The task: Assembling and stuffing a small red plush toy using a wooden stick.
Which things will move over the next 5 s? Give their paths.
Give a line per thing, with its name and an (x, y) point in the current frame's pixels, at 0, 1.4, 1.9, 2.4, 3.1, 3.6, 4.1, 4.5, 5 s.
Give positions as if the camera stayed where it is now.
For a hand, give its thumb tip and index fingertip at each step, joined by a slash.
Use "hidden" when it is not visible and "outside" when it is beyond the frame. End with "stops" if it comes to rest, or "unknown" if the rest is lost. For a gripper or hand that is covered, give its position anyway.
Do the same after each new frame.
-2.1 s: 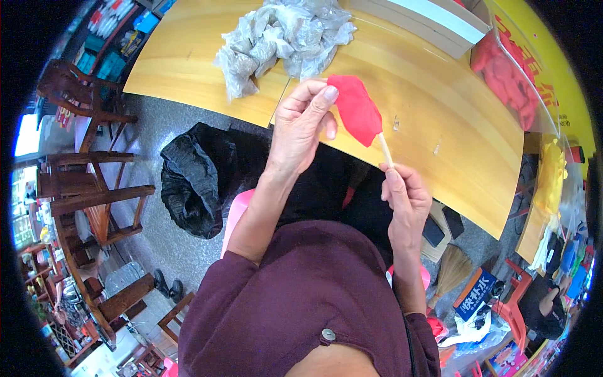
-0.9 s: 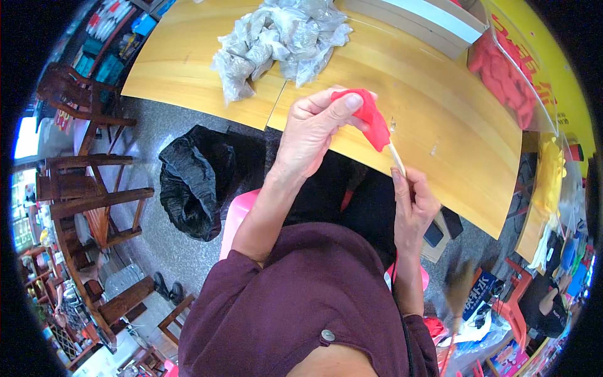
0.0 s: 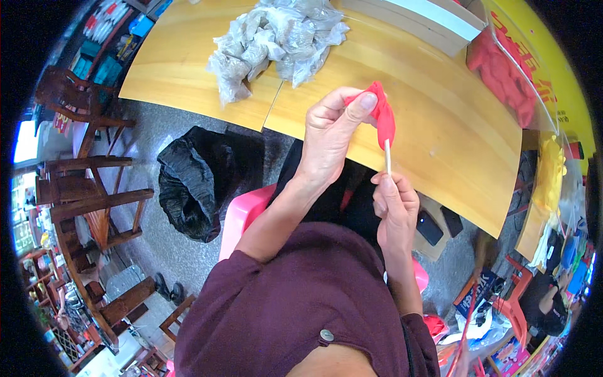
red fabric toy shell: (383, 113) (372, 143) (367, 139) (326, 118) (304, 146) (326, 124) (342, 105) (346, 100) (344, 96)
thin wooden stick: (387, 153) (392, 166) (378, 169) (409, 112) (377, 65) stops
left hand: (366, 98)/(374, 96) (389, 118)/(391, 114) (387, 118)/(388, 117) (325, 100)/(344, 98) (332, 129)/(302, 77) (320, 135)/(315, 110) (330, 123)/(325, 105) (350, 132)/(358, 120) (357, 139)/(362, 121)
right hand: (386, 180)/(375, 179) (389, 181)/(381, 178) (381, 184)/(366, 197) (427, 146)/(425, 145) (327, 116)/(327, 111) (350, 83)/(351, 84) (368, 81)/(369, 83) (337, 55)/(345, 48) (322, 33)/(330, 36)

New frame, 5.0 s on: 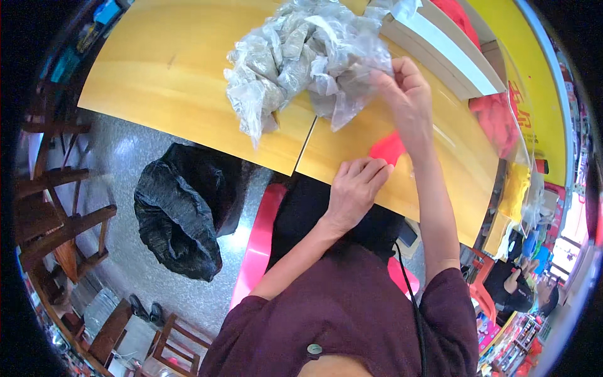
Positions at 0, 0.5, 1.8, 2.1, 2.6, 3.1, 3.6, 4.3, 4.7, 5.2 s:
red fabric toy shell: (387, 149) (389, 147) (400, 151) stops
small plastic bag of stuffing: (363, 68) (433, 151) (450, 171) (459, 172) (464, 190) (453, 174) (424, 190) (411, 187) (447, 203) (429, 196)
left hand: (380, 183)/(389, 167) (374, 168)/(382, 160) (446, 165)/(445, 158) (443, 158)/(439, 151) (468, 172)/(467, 166) (460, 159)/(457, 157) (397, 200)/(406, 197) (397, 203)/(409, 201) (429, 208)/(442, 210) (416, 205)/(428, 202)
right hand: (376, 71)/(378, 74) (454, 134)/(448, 128) (451, 180)/(451, 172) (482, 177)/(475, 167) (480, 172)/(477, 160) (461, 185)/(459, 179) (431, 207)/(433, 204) (409, 176)/(413, 165) (458, 189)/(457, 183) (425, 176)/(422, 165)

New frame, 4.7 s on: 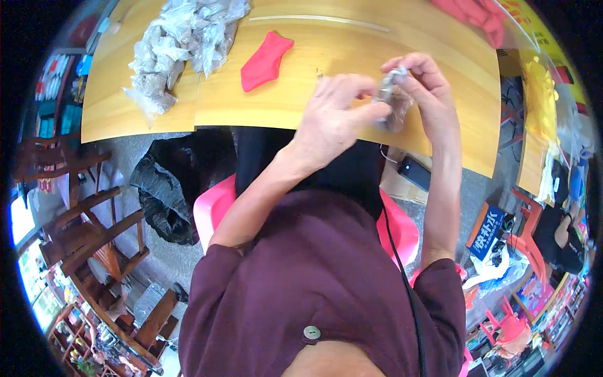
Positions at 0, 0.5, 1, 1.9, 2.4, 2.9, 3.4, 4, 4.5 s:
red fabric toy shell: (265, 61) (265, 61) (265, 61) (265, 61) (265, 61) (265, 61) (270, 53) (270, 51) (291, 39)
small plastic bag of stuffing: (393, 98) (364, 98) (352, 96) (349, 89) (340, 82) (334, 93) (325, 82) (325, 69) (313, 74)
left hand: (368, 114)/(385, 109) (347, 114)/(358, 105) (327, 126)/(333, 118) (325, 112)/(325, 107) (317, 93)/(309, 77) (322, 104)/(321, 92) (275, 69)/(264, 64) (269, 70)/(265, 69) (284, 64)/(289, 62)
right hand: (401, 74)/(398, 67) (345, 75)/(340, 66) (379, 100)/(378, 89) (372, 118)/(372, 101) (365, 71)/(368, 66) (338, 93)/(330, 73) (333, 86)/(336, 77) (325, 71)/(324, 63) (302, 59)/(306, 59)

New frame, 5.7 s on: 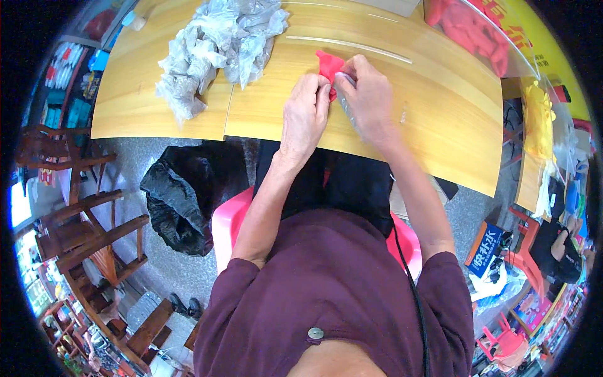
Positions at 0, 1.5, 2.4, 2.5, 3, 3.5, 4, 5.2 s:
red fabric toy shell: (330, 69) (332, 68) (333, 74) (332, 76) (329, 70) (337, 67) (336, 64) (360, 69)
small plastic bag of stuffing: (347, 102) (357, 95) (351, 83) (351, 85) (349, 100) (346, 97) (353, 101) (365, 106)
left hand: (328, 88)/(325, 87) (341, 87)/(333, 85) (334, 99)/(334, 91) (334, 102)/(335, 94) (323, 87)/(324, 81) (328, 86)/(325, 85) (334, 89)/(335, 86) (347, 87)/(344, 88)
right hand: (336, 75)/(349, 71) (353, 98)/(355, 80) (347, 85)/(346, 66) (347, 86)/(347, 69) (339, 93)/(346, 81) (342, 92)/(344, 82) (346, 81)/(345, 74) (366, 81)/(366, 76)

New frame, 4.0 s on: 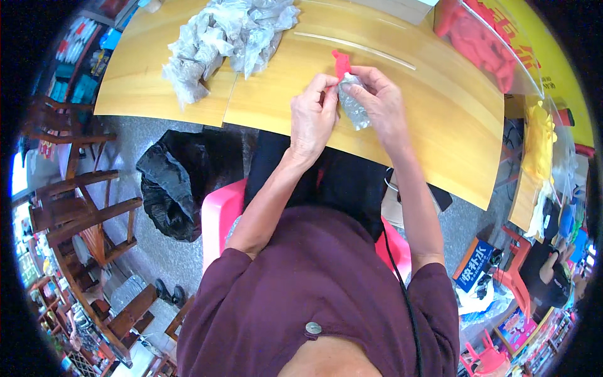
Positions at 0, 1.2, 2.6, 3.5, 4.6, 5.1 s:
red fabric toy shell: (341, 64) (364, 71) (359, 71) (362, 74) (354, 73) (348, 79)
small plastic bag of stuffing: (353, 102) (365, 107) (362, 107) (353, 104) (344, 106) (335, 110)
left hand: (336, 88)/(337, 85) (349, 87)/(346, 88) (355, 88)/(355, 85) (345, 82)/(347, 83) (351, 87)/(343, 85) (341, 85)/(326, 86)
right hand: (349, 81)/(349, 75) (368, 82)/(369, 78) (367, 98)/(367, 87) (364, 91)/(367, 84) (360, 88)/(361, 86) (351, 97)/(353, 95)

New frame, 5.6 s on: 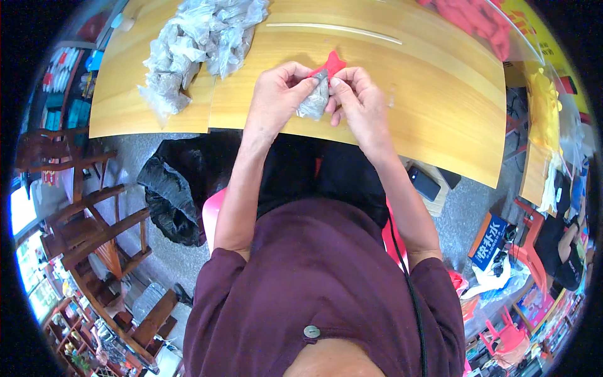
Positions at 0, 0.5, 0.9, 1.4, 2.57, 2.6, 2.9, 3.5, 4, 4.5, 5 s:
red fabric toy shell: (331, 65) (330, 71) (332, 77) (339, 72) (300, 74) (306, 76) (331, 103) (330, 111) (330, 110) (329, 92) (325, 91)
small plastic bag of stuffing: (315, 97) (324, 99) (325, 101) (329, 89) (269, 89) (274, 89) (301, 94) (337, 78) (350, 86) (354, 86) (346, 89)
left hand: (315, 79)/(315, 78) (322, 79)/(312, 80) (330, 80)/(327, 76) (321, 76)/(321, 63) (270, 78)/(271, 62) (275, 80)/(275, 64) (282, 59)/(304, 58) (308, 76)/(324, 75) (327, 83)/(329, 79) (318, 74)/(312, 68) (323, 95)/(316, 85)
right hand: (336, 78)/(335, 81) (335, 89)/(337, 90) (334, 87)/(337, 71) (342, 73)/(342, 69) (287, 147)/(298, 137) (298, 132)/(312, 119) (311, 114)/(310, 85) (340, 79)/(340, 68) (346, 92)/(345, 69) (350, 86)/(361, 78) (348, 90)/(358, 80)

